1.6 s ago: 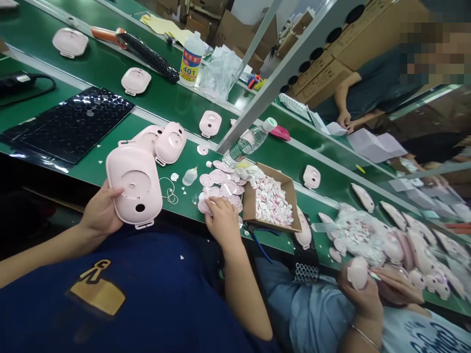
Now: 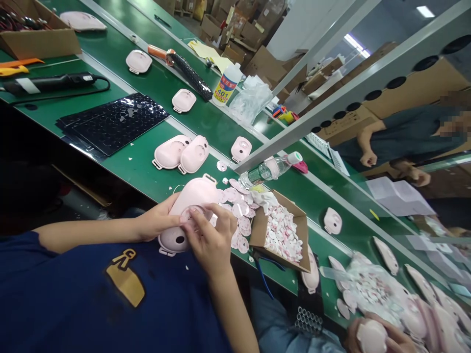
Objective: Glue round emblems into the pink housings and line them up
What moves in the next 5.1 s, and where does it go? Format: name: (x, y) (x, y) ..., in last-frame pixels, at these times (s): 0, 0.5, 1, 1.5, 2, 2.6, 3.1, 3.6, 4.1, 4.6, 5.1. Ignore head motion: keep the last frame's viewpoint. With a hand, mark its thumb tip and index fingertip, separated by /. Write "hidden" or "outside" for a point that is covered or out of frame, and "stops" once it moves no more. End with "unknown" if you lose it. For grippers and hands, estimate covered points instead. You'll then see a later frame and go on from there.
pink oval housing: (188, 208) (191, 212) (191, 209) (169, 184) (184, 190) (187, 203) (186, 199) (187, 203) (189, 209) (188, 209) (188, 202)
round pink printed emblem: (191, 217) (191, 219) (188, 219) (170, 193) (186, 206) hidden hidden hidden hidden hidden (187, 218)
small glue squeeze bottle: hidden hidden hidden (209, 189) (208, 240) (209, 252) (213, 247) (225, 274) (218, 276) stops
left hand: (191, 217)/(195, 198) (190, 218)/(192, 196) (184, 214)/(185, 193) (166, 192)/(162, 172) (176, 210)/(183, 181) (174, 223)/(184, 198) (172, 219)/(182, 194) (174, 221)/(183, 191) (173, 225)/(187, 195) (171, 226)/(183, 194) (178, 220)/(183, 191)
right hand: (189, 220)/(190, 210) (196, 226)/(229, 204) (197, 230)/(220, 202) (203, 190)/(212, 186) (201, 251)/(210, 223) (205, 259)/(205, 240) (202, 262)/(219, 235) (217, 288)/(240, 260) (215, 288)/(229, 260) (216, 289)/(230, 261) (212, 287)/(231, 260)

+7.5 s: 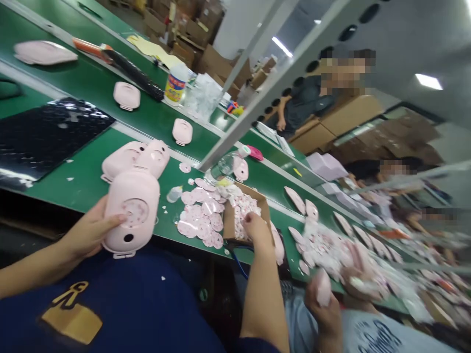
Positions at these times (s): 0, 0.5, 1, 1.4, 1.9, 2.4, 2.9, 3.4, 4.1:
pink oval housing: (132, 210) (143, 230) (145, 229) (146, 231) (149, 231) (150, 231) stops
round pink printed emblem: (134, 212) (149, 228) (151, 231) (152, 233) (151, 237) (151, 238) (152, 241) (152, 244) (148, 245)
small white character emblem: hidden (143, 232) (147, 235) (147, 235) (149, 236) (150, 238) (151, 240) (151, 243) (147, 243)
left hand: (133, 211)/(129, 196) (140, 234)/(148, 209) (142, 236)/(152, 210) (143, 237)/(153, 210) (140, 241)/(150, 206) (140, 244)/(149, 209) (146, 244)/(154, 213) (149, 248)/(153, 220) (148, 251)/(151, 219)
right hand: (242, 218)/(243, 220) (155, 239)/(139, 235) (151, 256)/(143, 244) (150, 262)/(136, 244) (155, 244)/(171, 208) (157, 242)/(168, 209) (159, 245)/(172, 212) (158, 249)/(175, 217) (155, 249)/(173, 215)

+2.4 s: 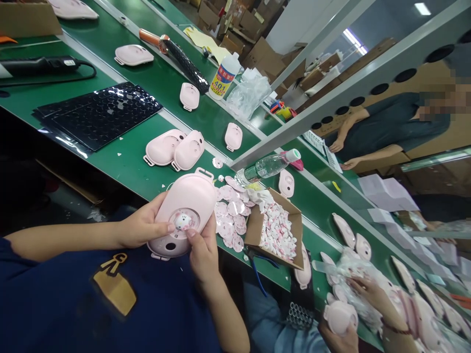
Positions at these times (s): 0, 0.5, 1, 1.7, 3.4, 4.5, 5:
pink oval housing: (189, 95) (189, 95) (189, 95) (189, 95) (208, 110) (111, 120) (118, 136)
left hand: (177, 225)/(184, 194) (182, 226)/(187, 198) (183, 230)/(186, 205) (182, 232)/(184, 203) (203, 105)/(199, 101) (112, 121)/(116, 118) (120, 143)/(118, 136)
right hand: (189, 227)/(201, 198) (190, 230)/(205, 202) stops

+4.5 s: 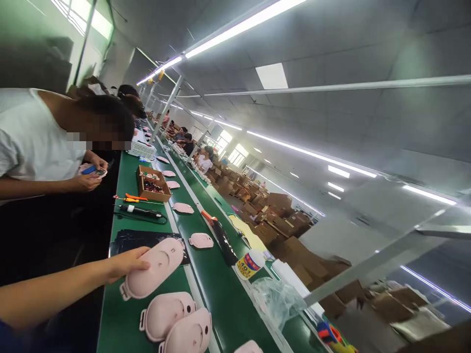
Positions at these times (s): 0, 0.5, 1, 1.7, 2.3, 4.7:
pink oval housing: (154, 268) (148, 275) (165, 284) (162, 292) (167, 277) (160, 273)
pink oval housing: hidden hidden hidden (187, 325) (176, 313) (174, 297)
left hand: (154, 268)/(158, 260) (144, 283)/(148, 269) (160, 286)/(162, 272) (165, 287)/(164, 282) (167, 274)/(173, 260) (164, 252)/(168, 244)

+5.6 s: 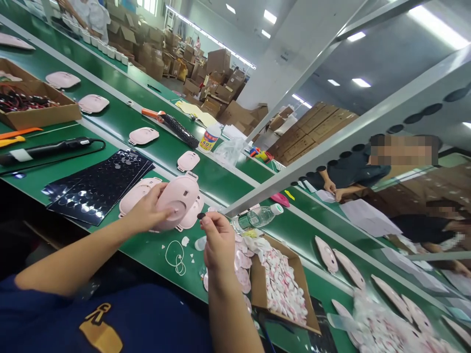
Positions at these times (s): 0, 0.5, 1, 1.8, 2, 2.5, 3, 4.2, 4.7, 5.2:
pink oval housing: (138, 195) (138, 195) (138, 195) (138, 195) (138, 195) (138, 195) hidden (178, 214) (175, 237) (145, 238)
pink oval housing: (177, 202) (179, 212) (179, 212) (182, 230) (177, 220) (169, 193) stops
round black sticker: (202, 216) (188, 215) (188, 215) (183, 209) (182, 208) (177, 181) stops
round black sticker: hidden hidden hidden hidden hidden hidden (294, 184) (191, 219) (186, 238) (149, 225)
left hand: (175, 208)/(173, 188) (174, 229)/(178, 205) (178, 227)/(180, 202) (167, 246)/(172, 215) (170, 221)/(172, 202) (166, 182)/(157, 179) unknown
right hand: (204, 216)/(202, 221) (192, 217)/(192, 224) (193, 216)/(193, 223) (190, 226)/(195, 214) (194, 229)/(204, 209) (233, 243)/(232, 227) (300, 179)/(298, 186) (194, 220)/(193, 229) (182, 241)/(190, 214) (198, 288)/(200, 265)

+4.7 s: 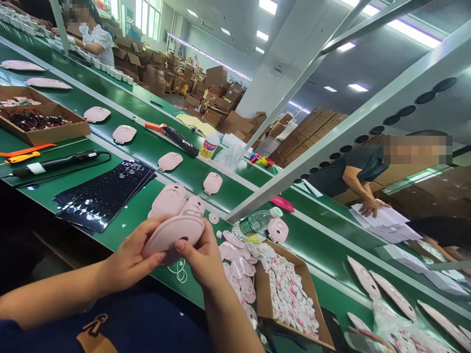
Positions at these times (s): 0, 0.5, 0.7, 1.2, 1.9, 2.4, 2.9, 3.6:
pink oval housing: (173, 238) (151, 242) (151, 235) (174, 246) (183, 262) (177, 271) (171, 273) (171, 277)
round black sticker: (184, 239) (150, 229) (152, 217) (177, 226) (193, 241) (195, 249) (191, 247) (191, 249)
round pink printed emblem: hidden hidden hidden hidden (186, 271) (180, 273) (172, 273) (175, 275)
left hand: (159, 248)/(166, 225) (149, 249)/(144, 241) (150, 240)/(143, 230) (171, 246)/(166, 232) (179, 266)/(182, 244) (177, 271)/(184, 252) (172, 259)/(179, 250) (173, 264)/(181, 249)
right hand: (179, 240)/(187, 216) (197, 292)/(199, 269) (233, 294)/(228, 287) (213, 296)/(209, 290) (191, 290)/(181, 278) (178, 300)/(176, 275) (175, 309)/(170, 280) (184, 315)/(173, 285)

